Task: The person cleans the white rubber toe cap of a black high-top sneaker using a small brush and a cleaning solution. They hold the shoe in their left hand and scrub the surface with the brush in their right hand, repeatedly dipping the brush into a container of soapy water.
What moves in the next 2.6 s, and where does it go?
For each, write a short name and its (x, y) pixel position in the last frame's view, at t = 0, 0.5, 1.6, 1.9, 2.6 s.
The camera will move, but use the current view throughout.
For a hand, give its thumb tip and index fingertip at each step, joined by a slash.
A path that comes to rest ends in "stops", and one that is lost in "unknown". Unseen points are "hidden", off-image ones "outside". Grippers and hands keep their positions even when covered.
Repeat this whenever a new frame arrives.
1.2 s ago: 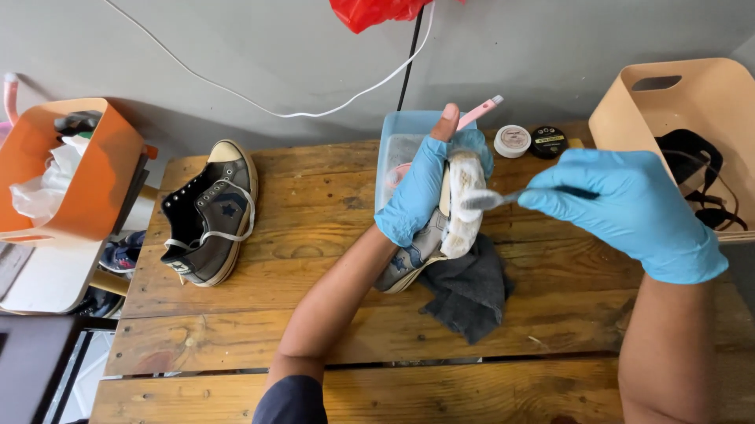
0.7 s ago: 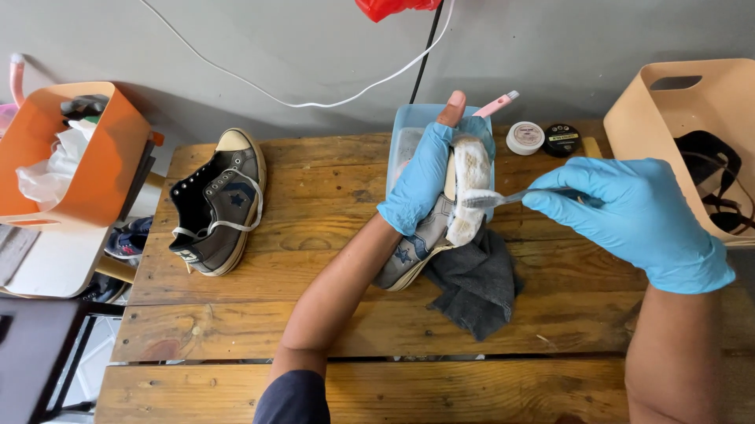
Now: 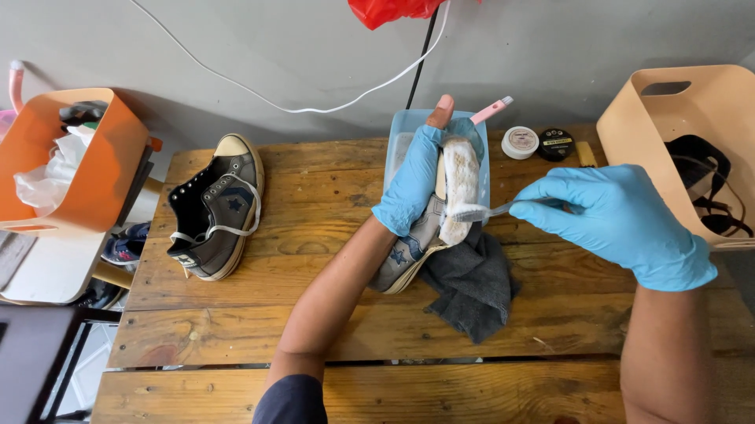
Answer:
dark sneaker with soapy white toe cap: (433, 223) (432, 224) (437, 244) (448, 245) (441, 245)
small gray scrubbing brush: (505, 210) (497, 215) (492, 226) (506, 183) (500, 203)
left hand: (448, 97)/(461, 145) (448, 99)/(462, 152) (461, 117)/(476, 165) (489, 120)/(495, 177) (459, 119)/(466, 174)
right hand: (520, 210)/(519, 199) (511, 207)/(518, 200) (514, 217)/(520, 212) (526, 198)/(530, 200) (523, 191)/(534, 198)

